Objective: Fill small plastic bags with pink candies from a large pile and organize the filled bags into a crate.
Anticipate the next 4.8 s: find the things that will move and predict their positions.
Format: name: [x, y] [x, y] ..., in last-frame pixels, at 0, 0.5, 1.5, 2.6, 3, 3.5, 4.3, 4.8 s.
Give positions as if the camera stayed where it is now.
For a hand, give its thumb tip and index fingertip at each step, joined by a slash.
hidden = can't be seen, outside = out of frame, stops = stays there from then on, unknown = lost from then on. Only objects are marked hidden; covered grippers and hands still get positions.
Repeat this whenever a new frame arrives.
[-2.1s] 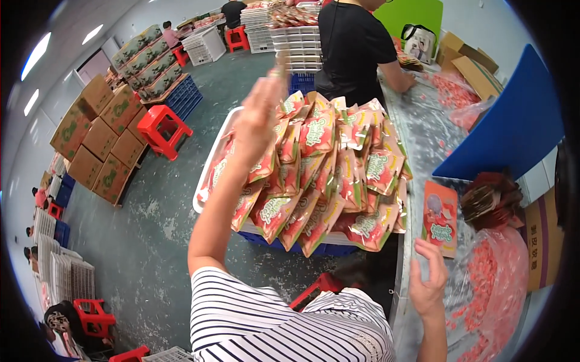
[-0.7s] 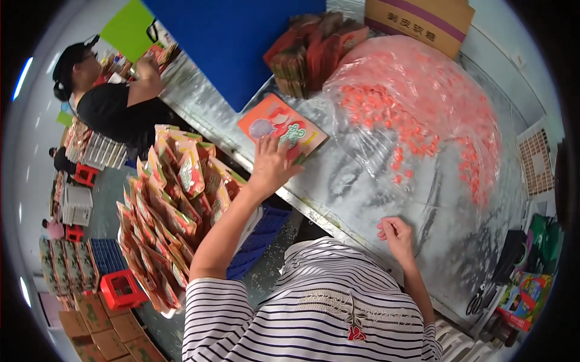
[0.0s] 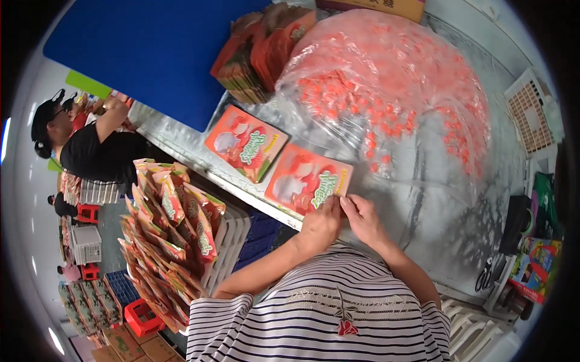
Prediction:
red printed candy pouch: [308, 184] [331, 201] [328, 227] [313, 216] [319, 213] [323, 208] [334, 218] [333, 218]
left hand: [334, 215]/[335, 195] [340, 224]/[364, 197] [330, 234]/[338, 224] [331, 237]/[336, 228] [331, 243]/[336, 234] [325, 233]/[332, 225] [331, 232]/[327, 225] [335, 232]/[332, 223]
right hand: [343, 200]/[342, 204] [357, 206]/[360, 208] [349, 225]/[349, 222] [345, 225]/[340, 218] [351, 221]/[348, 216] [346, 215]/[341, 211] [367, 149]/[377, 132] [355, 166]/[362, 147]

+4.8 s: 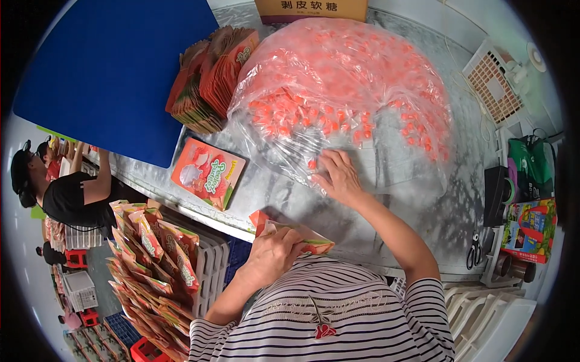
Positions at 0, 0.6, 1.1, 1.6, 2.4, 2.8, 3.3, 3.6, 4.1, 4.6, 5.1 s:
red printed candy pouch: [293, 235] [294, 234] [296, 233] [295, 234] [296, 229] [295, 222] [312, 224] [317, 220] [310, 217] stops
handful of wrapped pink candies: [326, 167] [343, 194] [339, 197] [340, 199] [353, 216] [330, 208] [332, 208] [342, 209] [337, 208] [338, 220] [338, 221]
left hand: [304, 245]/[299, 238] [299, 246]/[298, 237] [300, 246]/[301, 235] [298, 245]/[298, 235] [305, 236]/[302, 230] [312, 229]/[310, 222] [324, 234]/[322, 227] [335, 232]/[333, 227] [333, 233]/[332, 227] [338, 243]/[338, 235] [337, 245]/[336, 239]
right hand: [317, 177]/[321, 157] [355, 181]/[354, 163] [331, 225]/[325, 186] [353, 215]/[369, 162] [347, 218]/[348, 212] [319, 208]/[318, 205] [326, 215]/[335, 212] [324, 190]/[335, 198] [341, 222]/[342, 203] [346, 234]/[351, 229] [346, 233]/[338, 223]

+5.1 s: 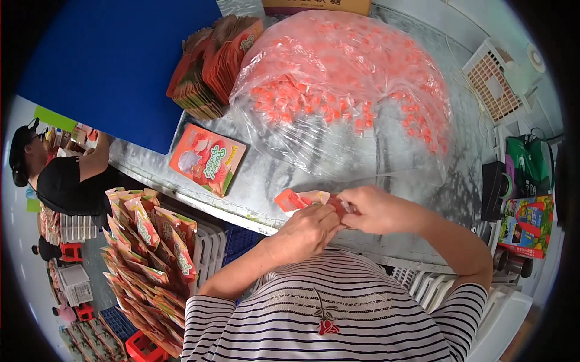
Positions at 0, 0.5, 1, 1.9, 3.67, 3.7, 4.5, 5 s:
red printed candy pouch: [308, 204] [313, 202] [303, 218] [288, 226] [302, 229] [301, 229] [306, 227] [300, 227]
handful of wrapped pink candies: hidden hidden hidden [355, 131] [373, 177] [373, 177] [373, 177] [362, 174]
large clear bag of pink candies: [341, 83] [341, 83] [341, 83] [341, 83] [359, 85] [360, 86] [354, 85] [343, 84]
left hand: [338, 231]/[338, 224] [337, 230]/[337, 222] [324, 241]/[323, 235] [300, 225]/[292, 223] [309, 229]/[309, 223] [307, 228]/[307, 222] [311, 229]/[310, 222] [313, 234]/[304, 231]
right hand: [347, 218]/[340, 209] [346, 223]/[338, 201] [331, 263]/[310, 246] [342, 138]/[347, 124] [404, 190]/[404, 184] [407, 187]/[407, 182] [433, 180]/[435, 174] [353, 149]/[353, 135]

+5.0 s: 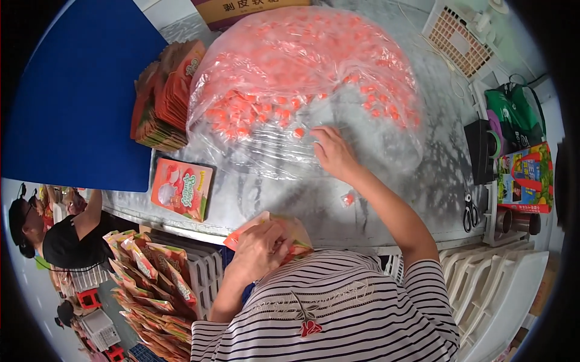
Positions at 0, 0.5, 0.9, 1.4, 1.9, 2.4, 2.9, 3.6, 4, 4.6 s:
red printed candy pouch: [274, 237] [271, 236] [289, 231] [294, 227] [290, 223] [294, 215] [282, 219] [248, 217] [247, 219] [256, 228]
handful of wrapped pink candies: [333, 167] [344, 180] [358, 196] [329, 181] [319, 190] [296, 201] hidden hidden hidden hidden
handful of wrapped pink candies: hidden hidden hidden hidden hidden hidden hidden [301, 115] [318, 167] [331, 174]
left hand: [288, 241]/[279, 240] [286, 238]/[275, 237] [295, 231]/[286, 228] [311, 222]/[304, 218] [309, 219]/[301, 216] [299, 221]/[294, 213] [287, 237]/[276, 236] [246, 225]/[237, 230] [245, 227]/[236, 232] [258, 239]/[246, 245]
right hand: [317, 145]/[313, 131] [332, 196]/[327, 165] [348, 198]/[347, 188] [333, 156]/[318, 157] [332, 169]/[310, 166] [328, 198]/[313, 185] [308, 210]/[301, 207] [291, 120]/[294, 98] [326, 174]/[327, 150] [364, 170]/[364, 160]

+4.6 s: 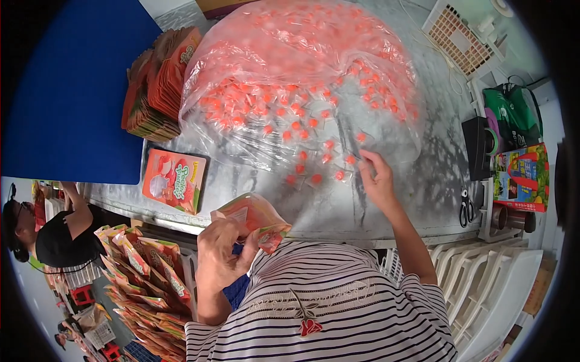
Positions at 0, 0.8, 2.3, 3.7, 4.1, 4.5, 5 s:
red printed candy pouch: [254, 222] [260, 217] [277, 216] [292, 226] [293, 240] [295, 233] [290, 218]
handful of wrapped pink candies: [328, 167] [331, 177] [357, 167] hidden hidden hidden hidden
left hand: [255, 233]/[244, 240] [262, 229]/[251, 235] [281, 227]/[276, 224] [283, 227]/[290, 206] [280, 226]/[294, 208] [276, 219]/[289, 219] [249, 199]/[273, 203]
right hand: [362, 163]/[362, 152] [321, 188]/[318, 176] [356, 143]/[353, 143] [308, 242]/[306, 222] [310, 250]/[317, 233] [307, 233]/[314, 222] [310, 194]/[311, 177]

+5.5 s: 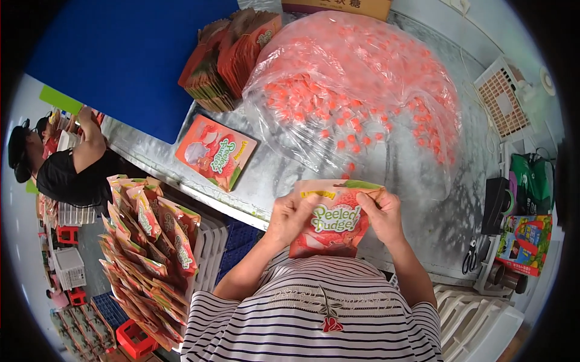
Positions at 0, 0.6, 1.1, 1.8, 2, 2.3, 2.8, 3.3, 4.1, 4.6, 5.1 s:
red printed candy pouch: [333, 218] [338, 220] [326, 219] [310, 223] [307, 227] [307, 224] [307, 224] [305, 222] [314, 200] [243, 226] [172, 313]
bunch of empty red pouches: [216, 152] [216, 152] [216, 152] [216, 152] [216, 152] [216, 152] [204, 147] [201, 145] [289, 269] [273, 279] [273, 279]
left hand: [313, 195]/[320, 199] [321, 193]/[328, 194] [304, 210]/[312, 218] [297, 251]/[297, 249] [298, 259]/[302, 255] [265, 236]/[255, 231] [230, 173]/[215, 162] [216, 171]/[214, 171] [268, 276]/[268, 275] [275, 274]/[266, 268] [257, 288]/[251, 283]
right hand: [356, 198]/[351, 191] [355, 193]/[353, 202] [351, 185]/[343, 187] [325, 185]/[309, 183] [324, 189]/[308, 185] [324, 191]/[309, 185] [326, 191]/[310, 185] [327, 190]/[312, 185] [332, 172]/[318, 166] [234, 191]/[234, 194] [154, 307]/[153, 298]

